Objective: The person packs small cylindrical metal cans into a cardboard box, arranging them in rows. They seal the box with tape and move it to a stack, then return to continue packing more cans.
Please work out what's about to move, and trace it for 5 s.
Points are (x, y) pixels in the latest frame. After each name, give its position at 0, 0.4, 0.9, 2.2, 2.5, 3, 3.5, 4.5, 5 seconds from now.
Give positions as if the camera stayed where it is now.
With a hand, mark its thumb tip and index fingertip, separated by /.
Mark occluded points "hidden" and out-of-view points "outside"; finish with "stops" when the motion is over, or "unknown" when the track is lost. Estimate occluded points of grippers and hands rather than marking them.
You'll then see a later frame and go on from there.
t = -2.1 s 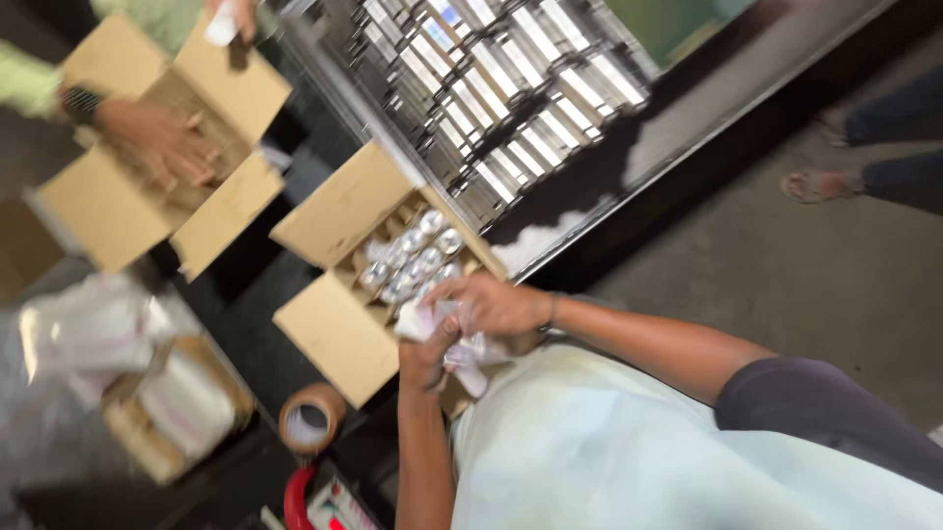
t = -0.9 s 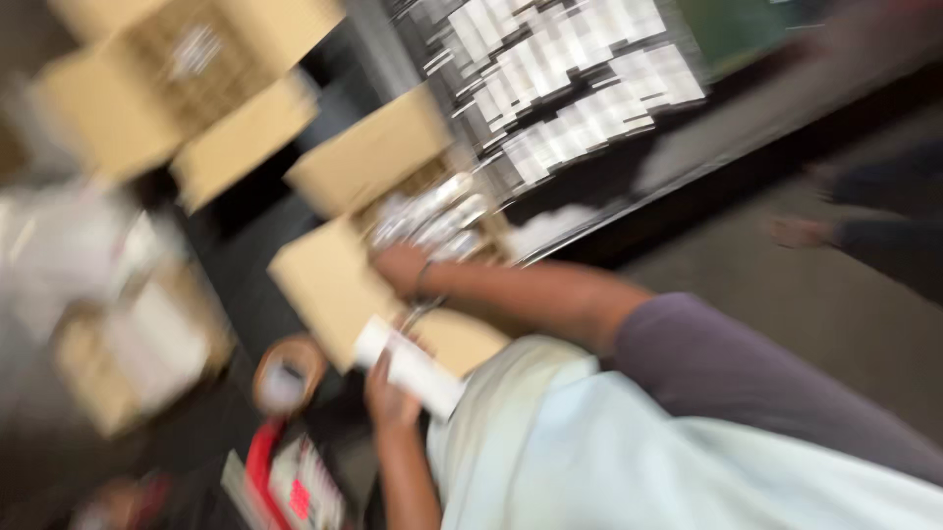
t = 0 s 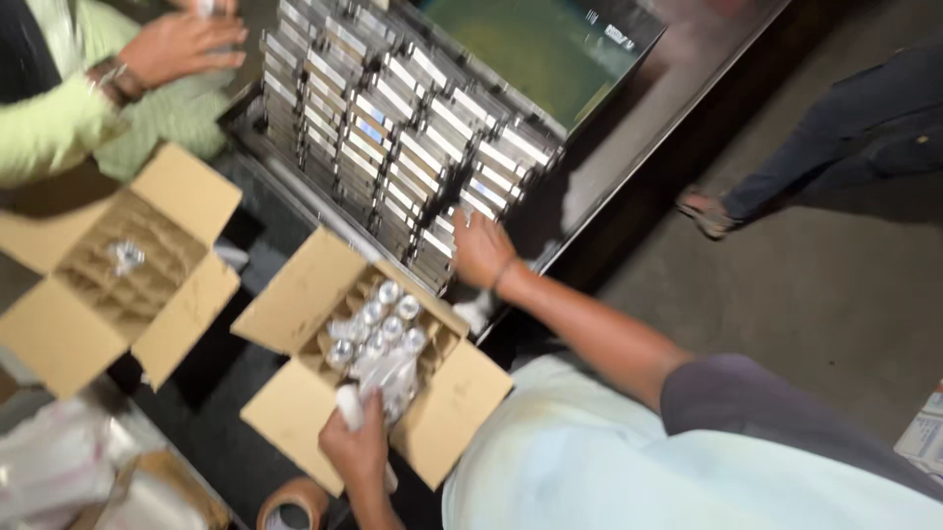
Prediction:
folded bundle of plastic bags: (351, 409) (384, 378) (373, 414) (333, 420) (403, 408) (403, 463) (383, 433) (379, 379) (382, 368)
steel cylinder: hidden (441, 225) hidden (428, 376) (403, 351) (366, 372) hidden hidden hidden
clear plastic bag: (386, 375) (410, 351) (394, 372) (336, 391) (356, 398) (354, 386) hidden hidden hidden
clear plastic bag: hidden hidden hidden hidden hidden hidden hidden (404, 346) (391, 330)
left hand: (370, 392)/(370, 401) (393, 364)/(393, 370) (382, 390)/(378, 394) (336, 399)/(340, 396) (401, 399)/(391, 391) (362, 435)/(379, 434) (370, 418)/(368, 400) (400, 366)/(396, 363) (397, 356)/(396, 356)
right hand: (458, 255)/(460, 221) (465, 247)/(476, 255) (445, 258)/(438, 229) (451, 366)/(449, 349) (422, 345)/(431, 363) (370, 381)/(357, 361) (382, 415)/(370, 398) (445, 344)/(428, 287) (453, 324)/(452, 323)

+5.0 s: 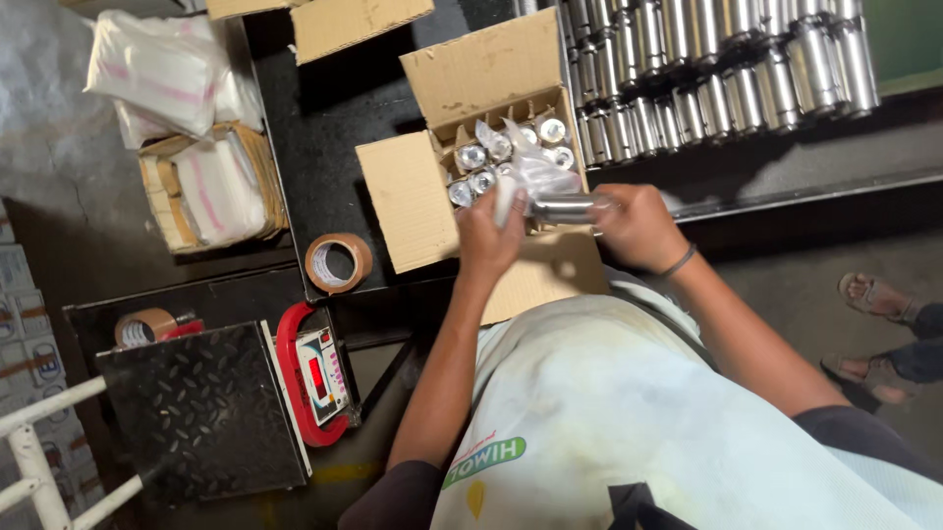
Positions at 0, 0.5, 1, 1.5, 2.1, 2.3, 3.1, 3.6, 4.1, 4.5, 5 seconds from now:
folded bundle of plastic bags: (505, 202) (451, 274) (452, 249) (490, 190) (541, 214) (464, 248) (479, 233) (474, 200) (499, 224) (490, 237) (436, 261)
steel cylinder: hidden hidden hidden hidden hidden hidden hidden (687, 22) (523, 195) (514, 203) (481, 202)
clear plastic bag: hidden hidden hidden (535, 197) (490, 192) (509, 223) hidden hidden hidden hidden hidden
clear plastic bag: hidden hidden hidden hidden hidden hidden (539, 208) (469, 168) (480, 180) (468, 224) (476, 209)
left hand: (528, 201)/(522, 200) (430, 234)/(439, 247) (453, 233)/(466, 221) (506, 199)/(499, 190) (533, 202)/(531, 190) (454, 206)/(466, 209) (503, 197)/(507, 202) (490, 196)/(484, 197) (511, 220)/(511, 214) (507, 223)/(514, 227) (423, 217)/(431, 222)
right hand: (598, 211)/(589, 209) (450, 179)/(445, 158) (469, 238)/(466, 207) (570, 190)/(575, 131) (550, 205)/(539, 185) (523, 226)/(512, 202) (531, 198)/(545, 195) (677, 56)/(718, 50) (537, 201)/(533, 192) (520, 213)/(517, 188) (479, 196)/(478, 166)

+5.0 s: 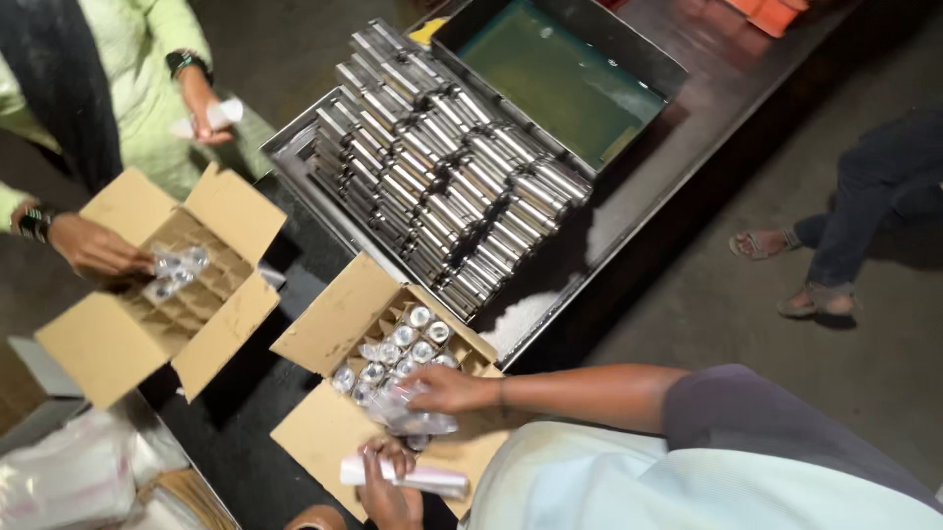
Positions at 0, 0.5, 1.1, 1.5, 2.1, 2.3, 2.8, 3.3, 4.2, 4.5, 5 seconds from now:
folded bundle of plastic bags: (402, 476) (417, 472) (404, 420) (392, 405) (418, 446) (426, 468) (414, 463) (397, 445) (395, 400) (417, 424) (433, 443)
steel cylinder: hidden hidden hidden (451, 214) (408, 353) (356, 350) hidden hidden hidden hidden hidden
steel cylinder: hidden hidden hidden hidden hidden hidden hidden hidden (436, 364) (453, 390) (382, 327)
clear plastic bag: hidden hidden (462, 429) (421, 375) (393, 357) hidden hidden hidden hidden hidden hidden
clear plastic bag: hidden hidden hidden hidden hidden hidden hidden (395, 398) (400, 368) (435, 382) hidden
left hand: (369, 444)/(378, 444) (400, 452)/(407, 441) (423, 400)/(421, 401) (405, 388)/(401, 392) (386, 408)/(396, 410) (408, 438)/(401, 426) (400, 436)/(410, 423) (396, 417)/(400, 408) (413, 389)/(405, 387) (389, 393)/(398, 391) (416, 419)/(421, 409)
right hand: (399, 398)/(387, 374) (350, 371)/(355, 354) (443, 418)/(410, 393) (454, 238)/(483, 234) (403, 351)/(400, 333) (355, 365)/(350, 356) (347, 354)/(359, 327) (401, 365)/(410, 368) (453, 346)/(456, 348) (430, 363)/(425, 364) (378, 325)/(392, 308)

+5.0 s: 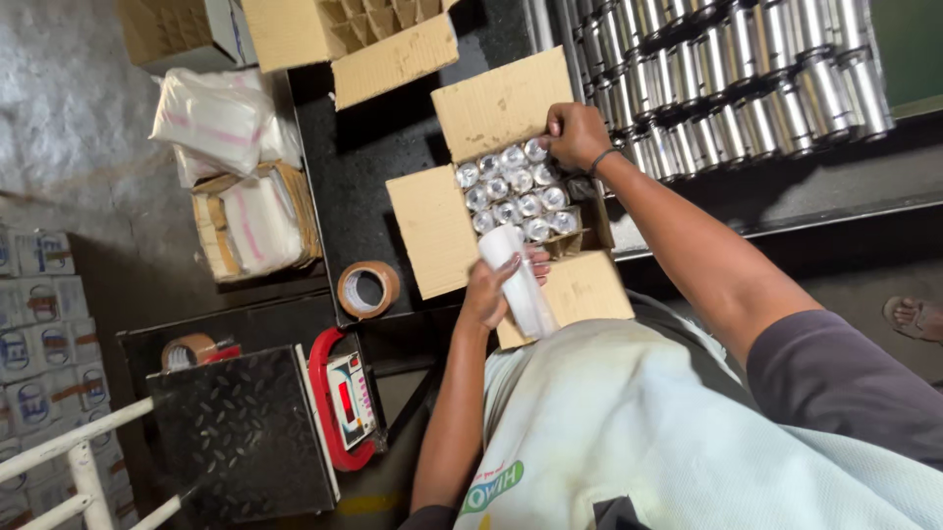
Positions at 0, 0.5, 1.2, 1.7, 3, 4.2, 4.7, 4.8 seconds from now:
folded bundle of plastic bags: (516, 280) (494, 255) (502, 228) (507, 294) (516, 244) (520, 292) (560, 234) (554, 242)
steel cylinder: hidden hidden (584, 206) (593, 243) hidden hidden hidden hidden
clear plastic bag: hidden (553, 240) (538, 217) (579, 233) hidden hidden hidden hidden
clear plastic bag: hidden hidden hidden hidden hidden hidden (579, 249) (589, 267)
left hand: (515, 251)/(522, 246) (522, 226)/(514, 224) (524, 217)/(519, 216) (504, 252)/(513, 257) (536, 242)/(528, 241) (528, 264)/(534, 258) (570, 237)/(571, 237) (576, 238)/(574, 244)
right hand: (532, 146)/(555, 138) (562, 235)/(568, 213) (626, 184)/(598, 218) (584, 265)/(589, 231) (720, 173)/(782, 131) (577, 258)/(577, 238) (591, 257)/(588, 218) (599, 255)/(591, 208)

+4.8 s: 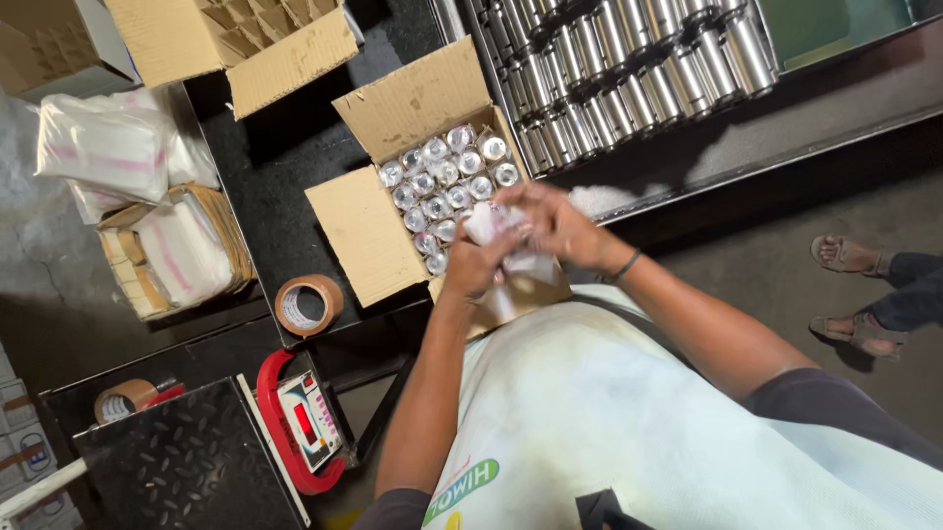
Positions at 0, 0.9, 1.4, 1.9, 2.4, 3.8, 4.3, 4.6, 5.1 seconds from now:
folded bundle of plastic bags: (486, 230) (459, 257) (464, 259) (486, 226) (461, 207) (492, 254) (441, 217) (471, 205) (458, 273)
steel cylinder: hidden hidden hidden hidden hidden hidden hidden (568, 86) (509, 213)
clear plastic bag: (523, 250) (509, 218) hidden hidden hidden hidden hidden hidden hidden
clear plastic bag: hidden hidden hidden (520, 261) (496, 192) hidden hidden hidden hidden
clear plastic bag: hidden hidden hidden hidden hidden (485, 217) (473, 214) (500, 195) (499, 224)
left hand: (507, 223)/(507, 229) (464, 209)/(472, 220) (477, 233)/(479, 225) (502, 219)/(494, 203) (483, 199)/(476, 203) (469, 227)/(468, 214) (465, 216)/(459, 223) (485, 202)/(477, 204) (458, 228)/(468, 233)
right hand: (529, 237)/(515, 191) (535, 223)/(524, 208) (503, 227)/(505, 214) (530, 218)/(519, 173) unknown

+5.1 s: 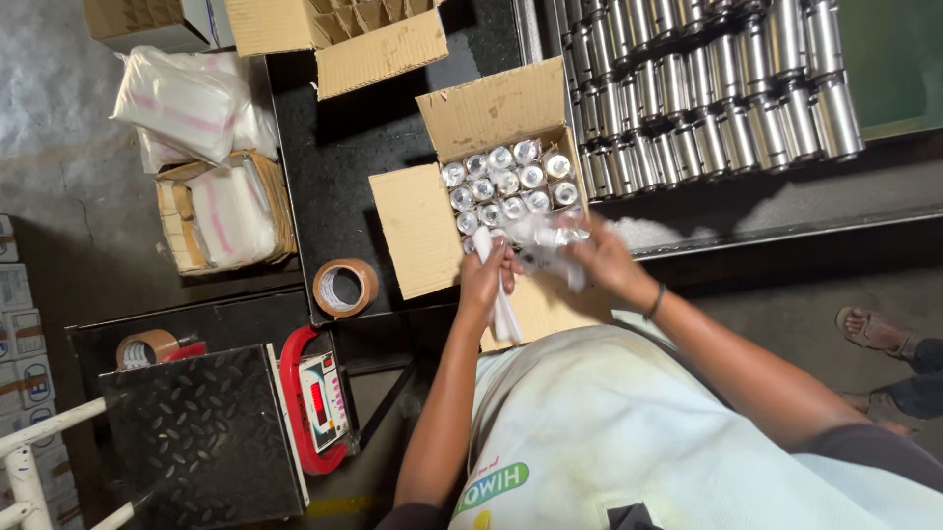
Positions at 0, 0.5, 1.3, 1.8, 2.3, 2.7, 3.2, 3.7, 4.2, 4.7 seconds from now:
cardboard box with dividers: (516, 199) (515, 206) (484, 268) (487, 280) (485, 284) (504, 272) (496, 281) (494, 285) (494, 286) (499, 277)
brown tape roll: (345, 287) (345, 287) (345, 287) (345, 287) (345, 287) (360, 310) (498, 290) (482, 307) (420, 306) (364, 305)
folded bundle of plastic bags: (495, 283) (445, 299) (400, 281) (456, 306) (487, 318) (462, 331) (472, 325) (482, 319) (434, 335) (392, 348)
steel cylinder: (557, 233) (552, 148) hidden hidden hidden hidden hidden hidden hidden hidden
left hand: (503, 239)/(511, 245) (463, 290)/(460, 296) (441, 296)/(388, 274) (478, 290)/(460, 247) (506, 300)/(496, 268) (517, 292)/(498, 265) (525, 305)/(504, 280) (514, 293)/(479, 281) (495, 328)/(483, 335) (416, 323)/(392, 311)
right hand: (559, 234)/(557, 212) (546, 146)/(555, 130) (534, 281)/(571, 222) (524, 325)/(533, 280) (490, 283)/(487, 242) (397, 311)/(390, 297) (486, 273)/(477, 263) (447, 216)/(455, 187) (442, 235)/(449, 222) (477, 226)/(475, 205)

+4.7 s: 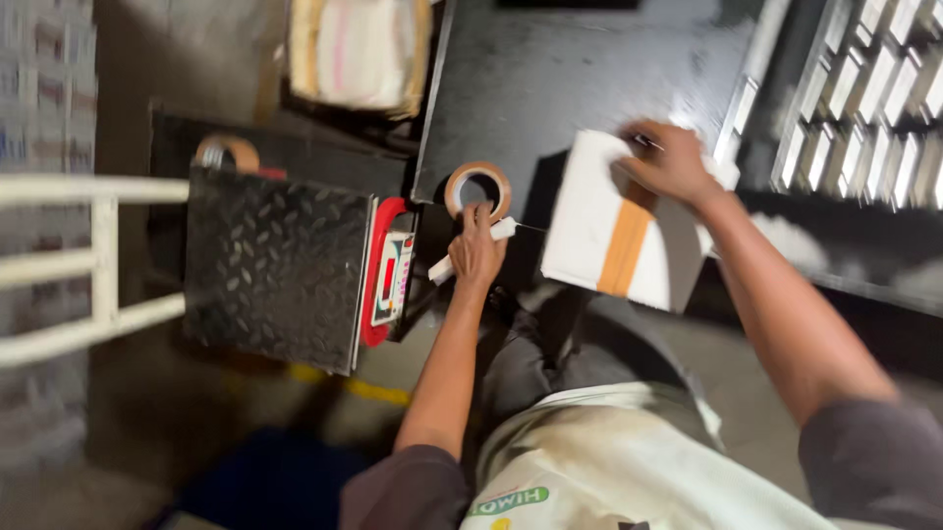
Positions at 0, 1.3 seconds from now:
cardboard box with dividers: (626, 221) (296, 239)
brown tape roll: (477, 193) (439, 214)
folded bundle of plastic bags: (471, 250) (379, 380)
left hand: (504, 235)/(487, 212) (369, 360)/(355, 365)
right hand: (628, 157)/(635, 133) (297, 138)/(307, 152)

